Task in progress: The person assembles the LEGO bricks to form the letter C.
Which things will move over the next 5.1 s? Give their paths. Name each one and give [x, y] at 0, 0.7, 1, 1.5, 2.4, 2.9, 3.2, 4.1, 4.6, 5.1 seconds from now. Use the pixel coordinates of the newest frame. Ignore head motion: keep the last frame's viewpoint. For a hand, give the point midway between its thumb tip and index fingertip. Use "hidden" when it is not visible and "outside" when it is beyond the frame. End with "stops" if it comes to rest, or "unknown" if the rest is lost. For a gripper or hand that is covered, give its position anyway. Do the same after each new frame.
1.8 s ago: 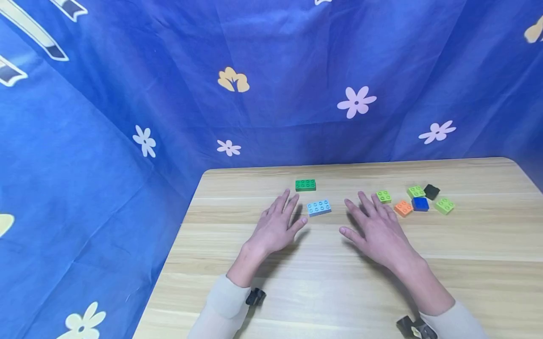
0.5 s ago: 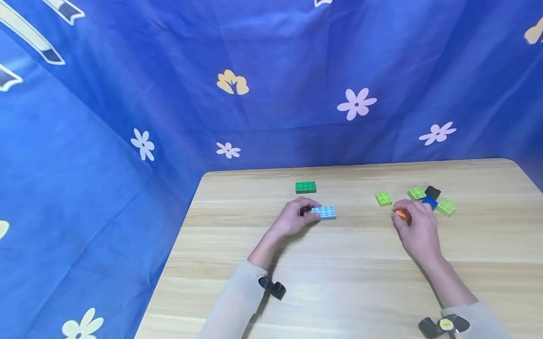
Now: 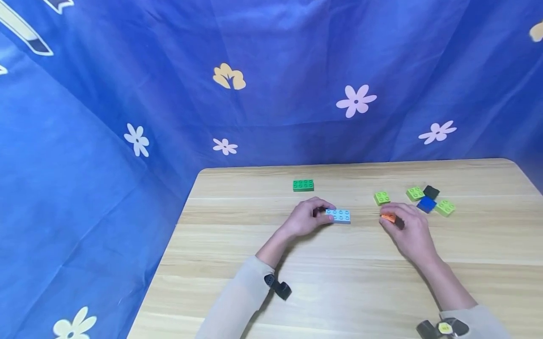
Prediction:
light blue long brick: [339, 216] [340, 219] [340, 219] [343, 223] [353, 234] [357, 229] [359, 226] stops
orange square brick: [389, 218] [357, 221] [356, 220] [358, 223] [370, 233] [374, 226] stops
lime green square brick: [382, 198] [382, 198] [382, 198] [382, 198] [383, 198] [366, 192] [351, 209] [349, 222] stops
left hand: [320, 215] [325, 218] [325, 218] [326, 209] [368, 199] [354, 195] [340, 210] [338, 223] stops
right hand: [367, 217] [338, 222] [337, 221] [340, 224] [346, 235] [352, 229] stops

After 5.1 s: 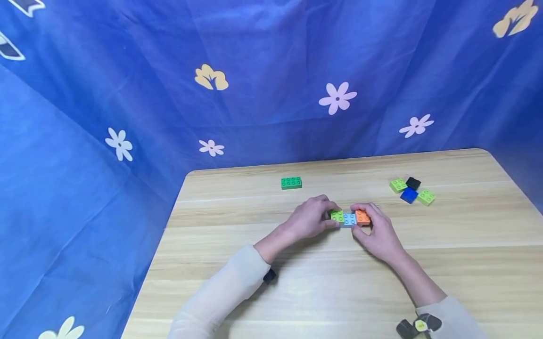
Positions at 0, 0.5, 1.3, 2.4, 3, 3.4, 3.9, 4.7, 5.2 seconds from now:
light blue long brick: [349, 219] [353, 231] [352, 238] [351, 219] [351, 218] [351, 219] [352, 219] [355, 221] [353, 228]
orange square brick: [362, 218] [366, 227] [364, 233] [366, 219] [366, 218] [366, 219] [366, 218] [369, 219] [365, 224]
lime green square brick: [337, 218] [342, 232] [342, 241] [341, 215] [340, 219] [341, 220] [342, 219] [342, 227] [342, 232]
lime green square brick: [398, 186] [398, 186] [401, 188] [341, 188] [339, 211] [341, 211] [341, 212] [345, 213] [341, 224]
left hand: [327, 219] [337, 185] [385, 193] [330, 189] [328, 212] [329, 212] [330, 213] [336, 208] [353, 177]
right hand: [340, 220] [340, 230] [337, 237] [343, 216] [343, 216] [342, 215] [342, 216] [345, 220] [338, 227]

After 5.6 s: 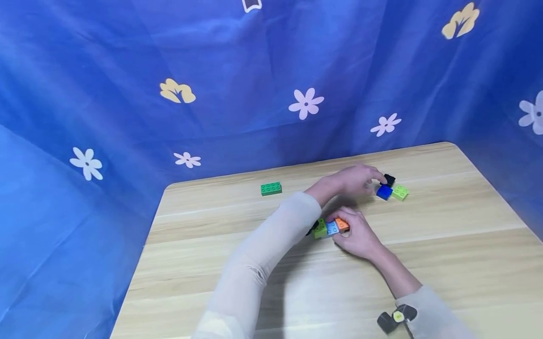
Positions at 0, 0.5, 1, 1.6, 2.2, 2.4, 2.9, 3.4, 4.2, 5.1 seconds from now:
dark blue square brick: [384, 192] [381, 194] [356, 187] [322, 190] [316, 214] stops
left hand: [366, 187] [367, 200] [340, 186] [306, 193] [301, 220] [303, 222] stops
right hand: [318, 230] [319, 229] [318, 230] [317, 227] [317, 226] [317, 226] [317, 226] [317, 227] [363, 192] [374, 189]

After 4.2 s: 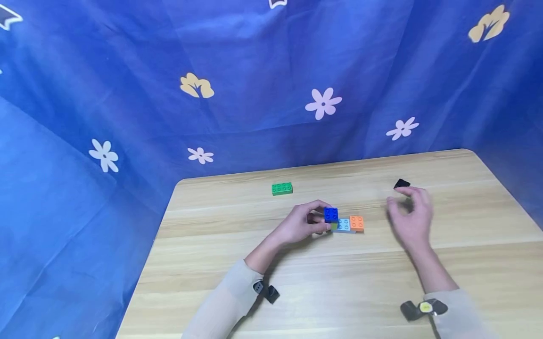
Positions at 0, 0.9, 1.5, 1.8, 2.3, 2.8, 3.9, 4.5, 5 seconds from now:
lime green square brick: hidden [405, 194] [338, 211] [333, 212] [332, 213] [333, 213] [332, 212] [331, 213] [332, 217]
dark green long brick: [282, 188] [282, 188] [282, 188] [282, 188] [282, 188] [282, 188] [282, 188] [290, 185] [340, 202]
left hand: [319, 220] [318, 223] [319, 224] [319, 224] [319, 224] [318, 224] [265, 186] [273, 187] [320, 203]
right hand: [377, 196] [388, 193] [322, 214] [318, 215] [317, 216] [326, 218] [333, 225] stops

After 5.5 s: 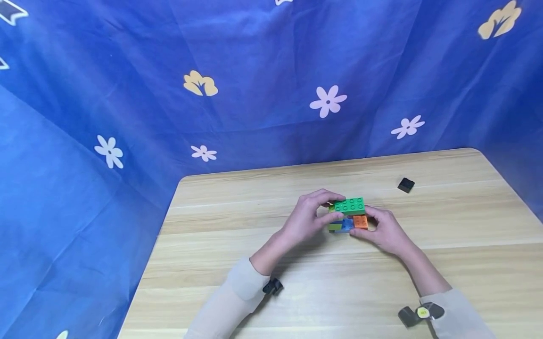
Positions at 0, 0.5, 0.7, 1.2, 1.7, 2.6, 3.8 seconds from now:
black square brick: [406, 185] [406, 185] [406, 185] [406, 185] [404, 184] [369, 208] [367, 209]
right hand: [336, 221] [336, 222] [336, 221] [400, 182] [394, 184] [354, 210] [347, 212]

